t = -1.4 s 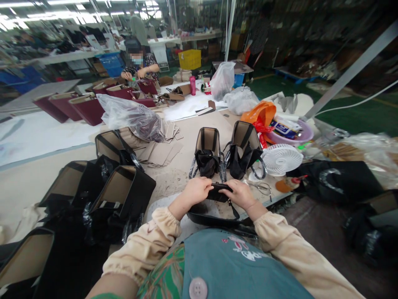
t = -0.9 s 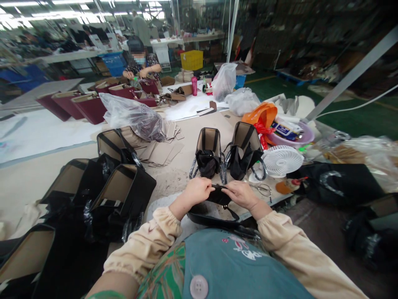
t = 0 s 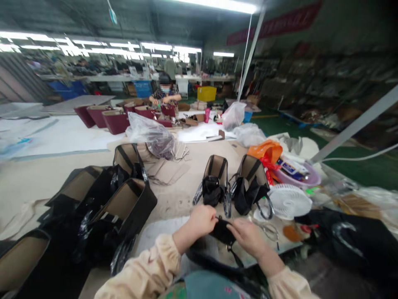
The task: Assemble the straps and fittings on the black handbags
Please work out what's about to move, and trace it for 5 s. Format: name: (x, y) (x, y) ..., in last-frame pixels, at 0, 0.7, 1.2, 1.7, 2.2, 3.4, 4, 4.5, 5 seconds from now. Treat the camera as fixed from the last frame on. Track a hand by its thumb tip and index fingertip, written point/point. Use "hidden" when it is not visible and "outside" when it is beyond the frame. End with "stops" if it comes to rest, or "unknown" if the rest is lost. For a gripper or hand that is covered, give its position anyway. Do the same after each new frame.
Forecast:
black handbag with straps: (219, 249) (219, 231) (220, 247) (219, 241) (219, 240) (217, 239) (217, 238) (214, 238) (213, 237)
left hand: (218, 219)/(213, 221) (217, 222)/(214, 221) (218, 219)/(214, 219) (213, 215)/(209, 215) (212, 211)/(209, 212) (212, 207)/(209, 209) (210, 207)/(208, 209) (208, 211)/(205, 211) (208, 206)/(204, 208)
right hand: (231, 226)/(231, 228) (230, 225)/(231, 231) (226, 226)/(224, 212) (224, 218)/(223, 218) (223, 215)/(224, 218) (220, 210)/(219, 209) (214, 211)/(215, 209) (215, 209)/(216, 212) (214, 208)/(217, 212)

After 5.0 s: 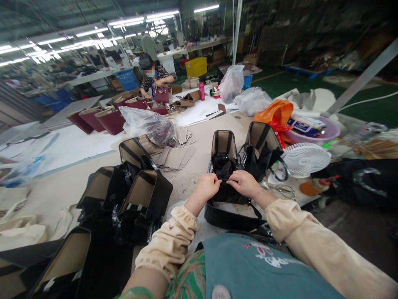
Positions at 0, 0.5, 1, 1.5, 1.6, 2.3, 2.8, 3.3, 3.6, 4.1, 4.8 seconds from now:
left hand: (221, 181)/(218, 183) (220, 180)/(217, 183) (220, 187)/(219, 179) (217, 190)/(213, 182) (219, 190)/(213, 182) (211, 189)/(213, 187) (215, 182)/(213, 183) (216, 179)/(212, 180) stops
right hand: (227, 181)/(230, 185) (226, 184)/(224, 179) (225, 181)/(229, 185) (227, 184)/(232, 188) (227, 184)/(232, 188) (228, 183)/(232, 187) (227, 182)/(232, 187) (228, 182)/(231, 186) (228, 182)/(232, 187) (226, 185)/(227, 185) (220, 182)/(225, 186)

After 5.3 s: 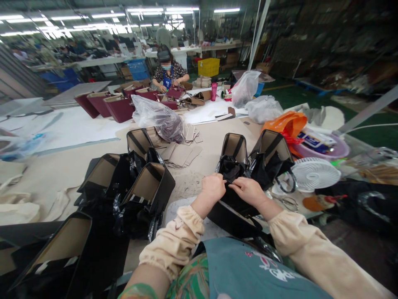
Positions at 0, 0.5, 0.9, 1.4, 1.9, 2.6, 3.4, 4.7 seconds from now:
black handbag with straps: (232, 211) (233, 211) (233, 211) (236, 211) (240, 212) (238, 211) stops
left hand: (225, 181)/(221, 181) (225, 181)/(221, 180) (224, 181)/(220, 181) (224, 189)/(221, 179) (230, 184)/(230, 178) (230, 179)/(227, 178) (229, 179)/(226, 178) (209, 199)/(216, 200)

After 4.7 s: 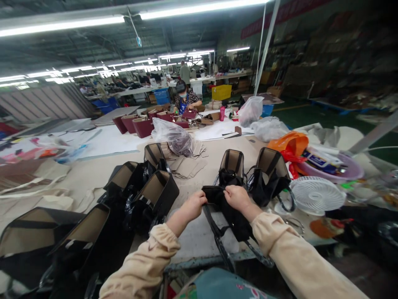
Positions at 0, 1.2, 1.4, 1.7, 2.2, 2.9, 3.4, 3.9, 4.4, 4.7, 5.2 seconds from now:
black handbag with straps: (227, 218) (210, 225) (211, 226) (212, 224) (214, 223) (214, 222) stops
left hand: (202, 204)/(208, 206) (204, 198)/(203, 197) (204, 200)/(205, 200) (208, 200)/(206, 196) (209, 199)/(211, 195) (212, 192)/(209, 194) (212, 191)/(209, 192) (212, 191)/(210, 192) (212, 191)/(210, 193) (213, 192)/(211, 193) (211, 194)/(210, 189)
right hand: (226, 191)/(228, 195) (218, 196)/(221, 201) (219, 196)/(222, 201) (220, 197)/(222, 201) (220, 195)/(222, 200) (221, 195)/(224, 201) (220, 194)/(224, 200) (217, 196)/(222, 200) (217, 193)/(222, 198) stops

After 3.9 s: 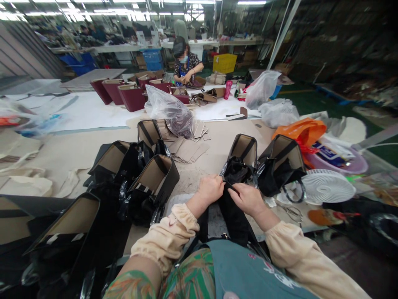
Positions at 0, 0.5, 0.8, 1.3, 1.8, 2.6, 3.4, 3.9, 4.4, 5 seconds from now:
left hand: (224, 183)/(220, 184) (224, 184)/(221, 184) (225, 184)/(222, 185) (222, 187)/(221, 180) (218, 187)/(220, 180) (218, 189)/(223, 185) (218, 183)/(216, 185) stops
right hand: (230, 189)/(234, 193) (229, 185)/(233, 190) (230, 185)/(234, 190) (231, 183)/(233, 188) (230, 183)/(233, 189) (227, 187)/(224, 180) (227, 185)/(224, 181) (227, 184)/(224, 179) (225, 185)/(223, 180) (224, 183)/(226, 183)

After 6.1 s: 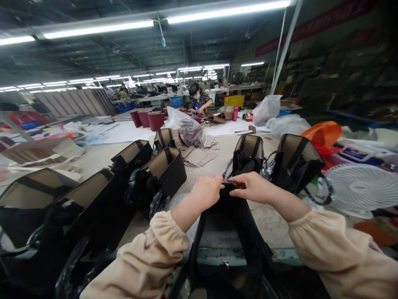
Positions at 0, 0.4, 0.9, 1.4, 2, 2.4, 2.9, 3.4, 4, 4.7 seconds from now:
black handbag with straps: (228, 239) (229, 238) (229, 236) (227, 234) (230, 233) (229, 230) (227, 228) (227, 227) stops
left hand: (222, 186)/(220, 186) (222, 187)/(220, 187) (222, 185)/(219, 185) (222, 195)/(219, 176) (223, 189)/(220, 183) (216, 194)/(211, 184) (216, 187)/(208, 188) (218, 186)/(218, 181) (219, 181)/(217, 182) (220, 177)/(217, 179)
right hand: (231, 193)/(228, 187) (229, 188)/(226, 186) (228, 187)/(226, 184) (227, 185)/(226, 185) (228, 184)/(227, 184) (229, 183)/(229, 182) (229, 184)/(229, 183) (226, 187)/(224, 184) (226, 184)/(228, 184) (226, 183)/(228, 182)

